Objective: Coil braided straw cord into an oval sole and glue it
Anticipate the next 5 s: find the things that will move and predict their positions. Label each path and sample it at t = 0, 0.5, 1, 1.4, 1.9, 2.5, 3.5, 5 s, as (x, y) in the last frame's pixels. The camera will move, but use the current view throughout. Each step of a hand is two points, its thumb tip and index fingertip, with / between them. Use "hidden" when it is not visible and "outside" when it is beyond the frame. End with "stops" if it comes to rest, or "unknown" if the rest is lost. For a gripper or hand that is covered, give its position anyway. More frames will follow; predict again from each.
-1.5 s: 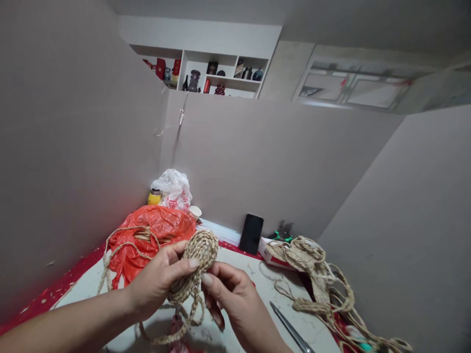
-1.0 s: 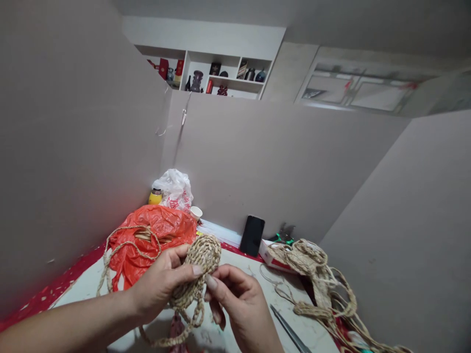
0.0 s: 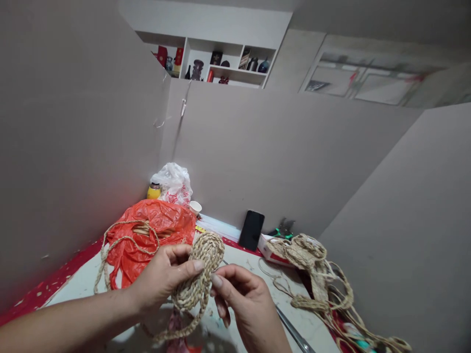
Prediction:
coiled braided straw sole with trailing cord: (199, 270) (202, 275) (202, 279) (200, 274) (201, 276) (202, 281) (203, 274) (199, 268)
left hand: (206, 265)/(207, 270) (212, 281)/(211, 271) (212, 284)/(209, 278) (212, 275)/(208, 270) (215, 276)/(215, 274) (215, 280)/(215, 274) (212, 279)/(214, 268) (211, 272)/(209, 267)
right hand: (212, 277)/(213, 287) (212, 280)/(213, 291) (209, 284)/(211, 297) (214, 272)/(211, 283) (213, 278)/(212, 283) (211, 278)/(212, 286) (214, 278)/(216, 287) (214, 273)/(211, 282)

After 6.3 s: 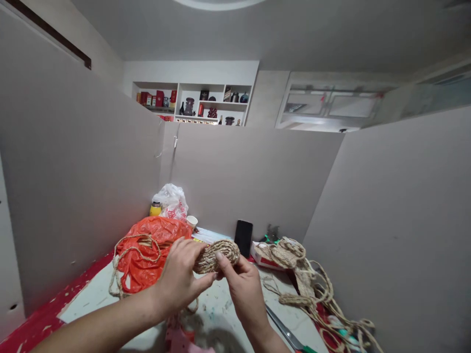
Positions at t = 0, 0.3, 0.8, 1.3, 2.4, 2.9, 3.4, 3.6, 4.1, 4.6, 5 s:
coiled braided straw sole with trailing cord: (217, 257) (217, 259) (213, 253) (203, 234) (190, 241) (196, 239) (193, 203) (186, 166) (98, 19) (159, 189) (179, 217)
left hand: (216, 275)/(212, 251) (215, 274)/(215, 258) (212, 268)/(213, 255) (204, 251)/(206, 242) (187, 236)/(194, 244) (193, 241)/(200, 241) (198, 218)/(197, 210) (196, 181)/(190, 173) (111, 39)/(108, 50) (166, 192)/(159, 192) (187, 220)/(180, 222)
right hand: (217, 252)/(217, 263) (218, 253)/(218, 264) (217, 257)/(214, 246) (223, 254)/(219, 244) (208, 254)/(206, 250) (192, 270)/(185, 275) (194, 274)/(189, 276) (190, 263)/(192, 269) (223, 200)/(223, 200) (229, 218)/(229, 223) (172, 236)/(173, 238)

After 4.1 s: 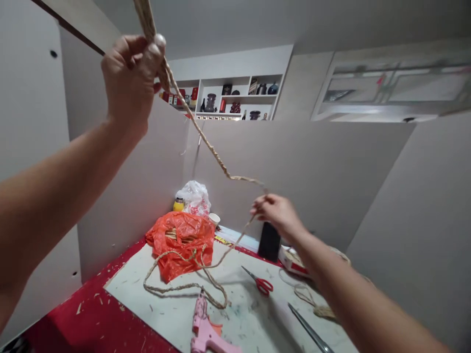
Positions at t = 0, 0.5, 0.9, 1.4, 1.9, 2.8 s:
coiled braided straw sole with trailing cord: (151, 29) (191, 184) (209, 212) (208, 235) (205, 239) (196, 228)
left hand: (164, 47)/(159, 57) (198, 187)/(190, 187) (217, 215)/(210, 217) (215, 243)/(217, 245) (212, 243)/(212, 244) (203, 232)/(202, 232)
right hand: (253, 198)/(252, 198) (260, 217)/(259, 222) (204, 229)/(203, 231) (212, 250)/(209, 255) (221, 263)/(220, 258) (234, 248)/(231, 243)

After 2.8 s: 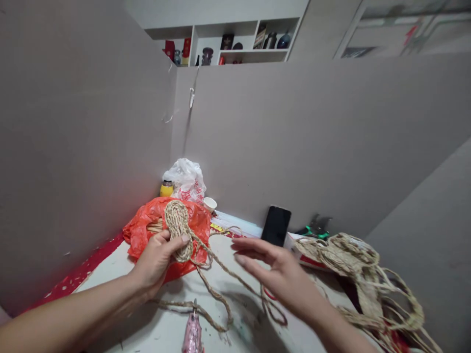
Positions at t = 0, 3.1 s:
coiled braided straw sole with trailing cord: (179, 230) (183, 255)
left hand: (190, 237)/(188, 235) (194, 260)/(191, 259)
right hand: (236, 259)/(231, 246) (209, 301)/(200, 281)

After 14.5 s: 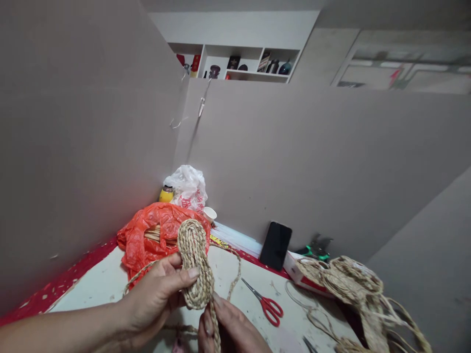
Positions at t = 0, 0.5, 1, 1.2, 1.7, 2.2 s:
coiled braided straw sole with trailing cord: (196, 264) (194, 265) (193, 266) (194, 267) (215, 259) (229, 250)
left hand: (201, 271)/(205, 268) (200, 270)/(201, 268) (204, 272)/(200, 271) (202, 272)/(201, 275) (227, 264)/(224, 264) (242, 255)/(240, 251)

